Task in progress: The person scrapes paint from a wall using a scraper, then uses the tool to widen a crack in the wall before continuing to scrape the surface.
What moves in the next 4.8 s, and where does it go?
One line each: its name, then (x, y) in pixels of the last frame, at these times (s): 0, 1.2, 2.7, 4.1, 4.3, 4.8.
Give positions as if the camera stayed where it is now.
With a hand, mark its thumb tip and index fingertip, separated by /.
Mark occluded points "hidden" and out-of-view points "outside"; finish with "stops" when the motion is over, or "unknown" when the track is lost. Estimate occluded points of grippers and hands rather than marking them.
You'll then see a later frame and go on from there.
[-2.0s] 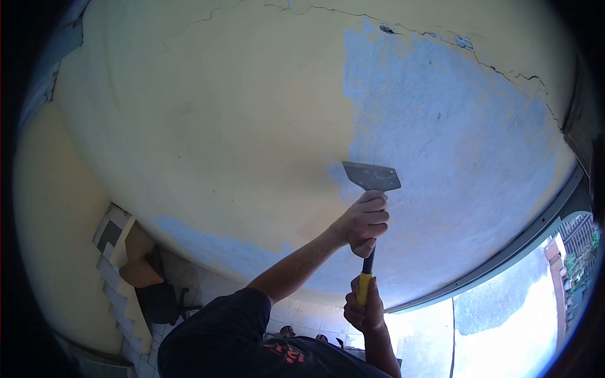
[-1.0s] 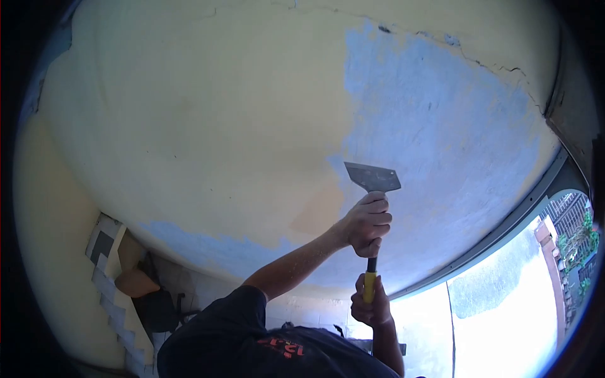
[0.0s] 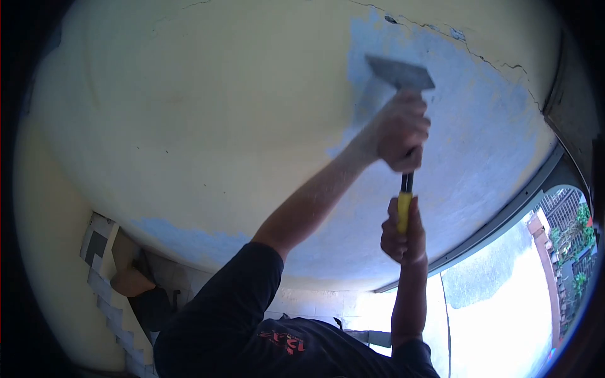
paint scraper with black and yellow handle: (404, 77) (382, 126) (388, 55) (385, 124) (394, 94) (378, 135)
left hand: (411, 151)/(403, 144) (388, 191)/(384, 183) (400, 136)/(392, 130) (391, 192)/(382, 183) (398, 171)/(391, 163) (382, 203)/(375, 193)
right hand: (419, 199)/(397, 219) (398, 229)/(378, 245) (413, 194)/(388, 219) (394, 232)/(374, 252) (404, 216)/(383, 238) (387, 241)/(366, 260)

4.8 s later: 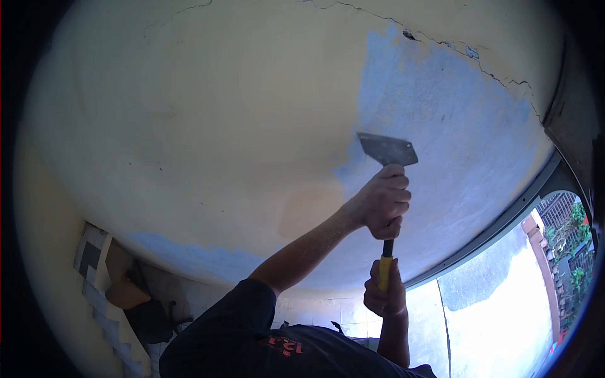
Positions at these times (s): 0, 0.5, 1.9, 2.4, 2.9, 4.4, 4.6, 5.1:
paint scraper with black and yellow handle: (389, 154) (414, 52) (347, 259) (342, 260) (359, 221) (378, 255) (378, 255) (396, 259)
left hand: (395, 223)/(388, 213) (426, 139)/(417, 131) (296, 325)/(296, 323) (248, 347)/(245, 345) (251, 327)/(257, 330) (250, 331)/(252, 328) (247, 303)/(259, 295) outside
right hand: (398, 259)/(378, 278) (436, 197)/(412, 225) (368, 309)/(358, 312) (358, 319)/(356, 320) (346, 302)/(330, 296) (355, 316)/(351, 313) (360, 315)/(353, 312) (381, 325)/(372, 322)

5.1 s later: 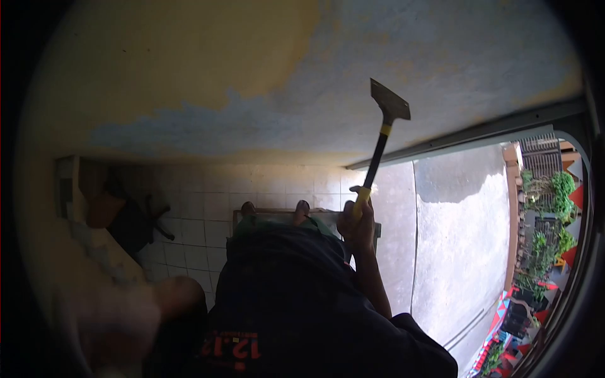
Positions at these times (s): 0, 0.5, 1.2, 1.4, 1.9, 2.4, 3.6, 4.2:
paint scraper with black and yellow handle: (390, 106) (330, 94) (299, 93) (294, 103) (290, 117) (292, 109) (263, 126) (262, 104)
right hand: (365, 197)/(352, 191) (358, 183)/(357, 168) (308, 160)/(295, 162) (302, 161)/(295, 157) (299, 161)/(290, 171) (301, 161)/(293, 163) (293, 177)/(292, 171) (284, 155)/(277, 163)

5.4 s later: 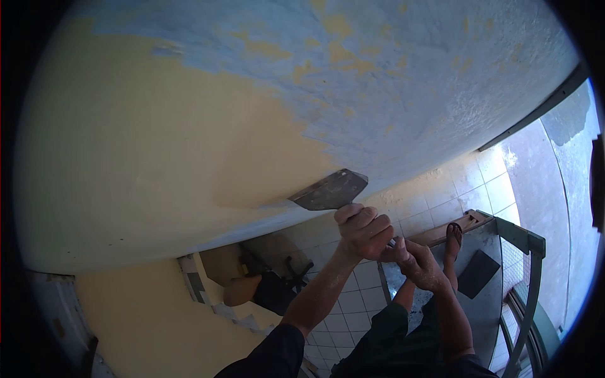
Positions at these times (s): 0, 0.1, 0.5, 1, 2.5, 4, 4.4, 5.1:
paint scraper with black and yellow handle: (334, 193) (331, 194) (327, 194) (321, 193) (317, 196) (316, 196) (320, 202) (395, 166)
left hand: (402, 233)/(380, 238) (399, 235)/(379, 240) (399, 235)/(381, 239) (398, 234)/(378, 239) (394, 243)/(375, 245) (398, 234)/(382, 240) (411, 250)/(393, 253) (462, 230)/(440, 232)
right hand: (401, 252)/(397, 257) (402, 251)/(400, 256) (402, 254)/(395, 253) (400, 253)/(395, 255) (401, 262)/(396, 265) (400, 261)/(395, 255) (410, 277)/(402, 268) (453, 254)/(427, 267)

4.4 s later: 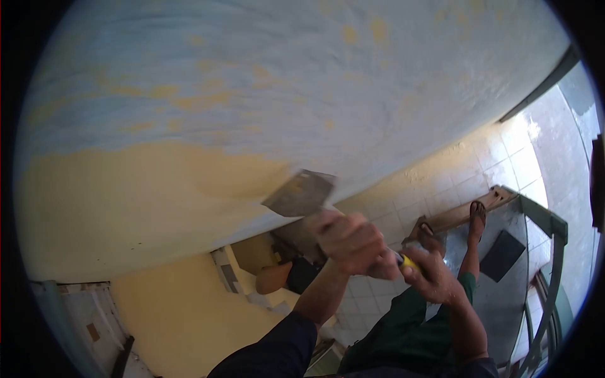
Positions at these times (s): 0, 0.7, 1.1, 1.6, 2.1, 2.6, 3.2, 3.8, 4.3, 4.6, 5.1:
paint scraper with black and yellow handle: (303, 197) (379, 153) (377, 151) (374, 180) (375, 121) (347, 92) (317, 68) outside (367, 66) (360, 62) (395, 66)
left hand: (390, 247)/(375, 248) (447, 227)/(423, 227) (447, 225)/(423, 225) (432, 279)/(410, 264) (333, 231)/(438, 251) (393, 359)/(347, 311) (435, 375)/(393, 253) unknown
right hand: (403, 271)/(399, 259) (450, 248)/(427, 258) (453, 238)/(433, 259) (453, 296)/(444, 277) (468, 294)/(441, 303) (483, 286)/(455, 302) (487, 297)/(457, 307) (525, 343)/(477, 323) (498, 286)/(473, 290) (498, 288)/(471, 286) (506, 283)/(476, 284)

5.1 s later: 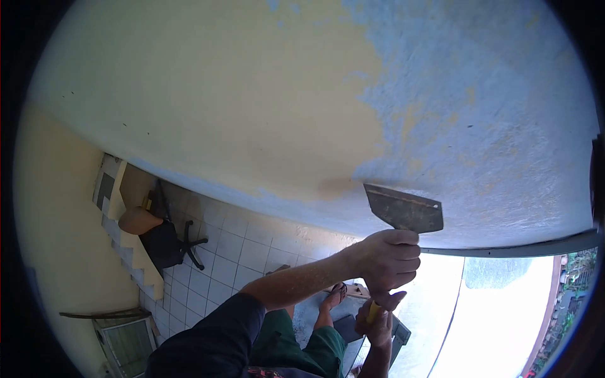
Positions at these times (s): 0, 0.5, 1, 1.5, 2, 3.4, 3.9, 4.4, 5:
paint scraper with black and yellow handle: (405, 212) (405, 206) (407, 214) (413, 210) (416, 209) (436, 192) (408, 204) (468, 131) (438, 175)
left hand: (403, 287)/(397, 273) (407, 275)/(398, 266) (412, 284)/(401, 271) (417, 284)/(407, 270) (421, 284)/(410, 271) (445, 291)/(430, 275) (413, 289)/(401, 275) (458, 276)/(453, 251) (440, 294)/(425, 271)
right hand: (388, 309)/(364, 311) (393, 302)/(364, 315) (390, 309)/(366, 312) (396, 309)/(372, 313) (399, 309)/(374, 313) (413, 320)/(379, 323) (394, 314)/(369, 320) (435, 308)/(375, 294) (413, 319)/(380, 321)

